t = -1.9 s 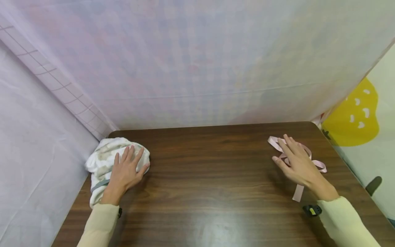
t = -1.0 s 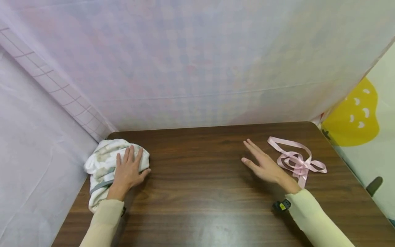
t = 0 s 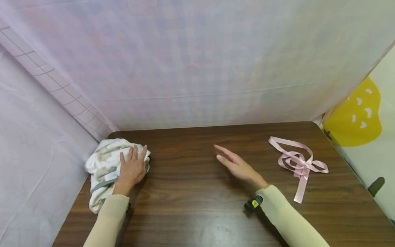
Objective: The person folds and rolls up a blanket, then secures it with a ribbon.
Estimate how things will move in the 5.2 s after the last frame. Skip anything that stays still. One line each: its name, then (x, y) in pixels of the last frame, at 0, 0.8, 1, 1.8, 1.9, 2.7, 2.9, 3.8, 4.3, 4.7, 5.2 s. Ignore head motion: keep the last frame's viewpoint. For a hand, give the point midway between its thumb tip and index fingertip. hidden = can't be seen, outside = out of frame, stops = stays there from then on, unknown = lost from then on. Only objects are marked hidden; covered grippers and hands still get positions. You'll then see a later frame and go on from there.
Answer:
white bear-print blanket: (114, 169) (120, 169) (122, 169) (127, 169) (127, 169) (143, 164) (149, 165) (182, 164) (184, 164) (188, 165) (190, 166)
left hand: (153, 152) (164, 149) (168, 150) (178, 154) (178, 155) (158, 163) (158, 166) (165, 156) (174, 148) (192, 145) (191, 150)
right hand: (221, 150) (187, 155) (181, 155) (177, 154) (178, 154) (195, 149) (203, 148) (238, 151) (235, 150) (205, 152) (209, 149)

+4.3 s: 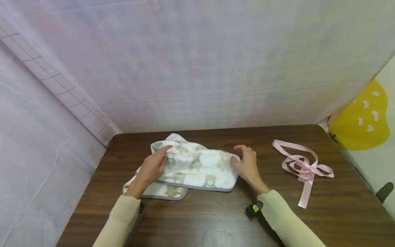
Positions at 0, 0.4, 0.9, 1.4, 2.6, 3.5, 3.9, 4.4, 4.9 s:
white bear-print blanket: (186, 167) (190, 168) (193, 169) (201, 168) (203, 169) (204, 169) (203, 169) (201, 171) (207, 165)
left hand: (176, 151) (194, 147) (193, 152) (181, 166) (193, 156) (185, 160) (184, 146) (192, 142) (199, 161)
right hand: (238, 153) (208, 154) (211, 152) (229, 148) (203, 154) (221, 138) (222, 143) (213, 146) (227, 131)

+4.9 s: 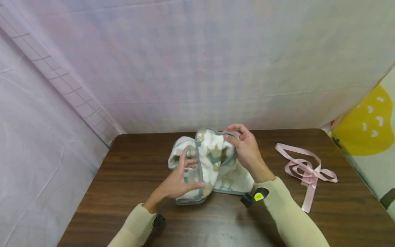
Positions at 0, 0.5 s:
white bear-print blanket: (210, 167) (215, 155)
left hand: (202, 162) (187, 166)
right hand: (231, 133) (254, 119)

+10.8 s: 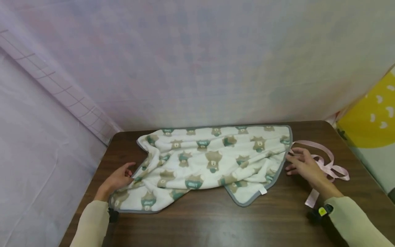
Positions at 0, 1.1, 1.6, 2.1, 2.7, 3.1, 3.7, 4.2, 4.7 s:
white bear-print blanket: (205, 163) (206, 165) (204, 167) (203, 167) (204, 170) (208, 176) (208, 178) (208, 180) (207, 181)
left hand: (142, 170) (138, 171) (129, 172) (123, 171) (115, 175) (117, 178) (117, 190) (115, 189) (114, 191)
right hand: (292, 152) (305, 146) (290, 159) (279, 167) (300, 172) (307, 179) (304, 179) (309, 185) (309, 189)

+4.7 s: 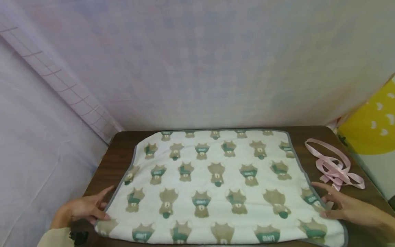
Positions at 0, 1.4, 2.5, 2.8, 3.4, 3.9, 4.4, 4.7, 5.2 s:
left hand: (118, 199) (138, 147) (137, 132) (138, 135) (160, 151) (168, 178) (167, 180) (184, 176) (226, 197)
right hand: (316, 192) (297, 148) (293, 127) (292, 127) (269, 161) (274, 183) (276, 184) (275, 177) (283, 151)

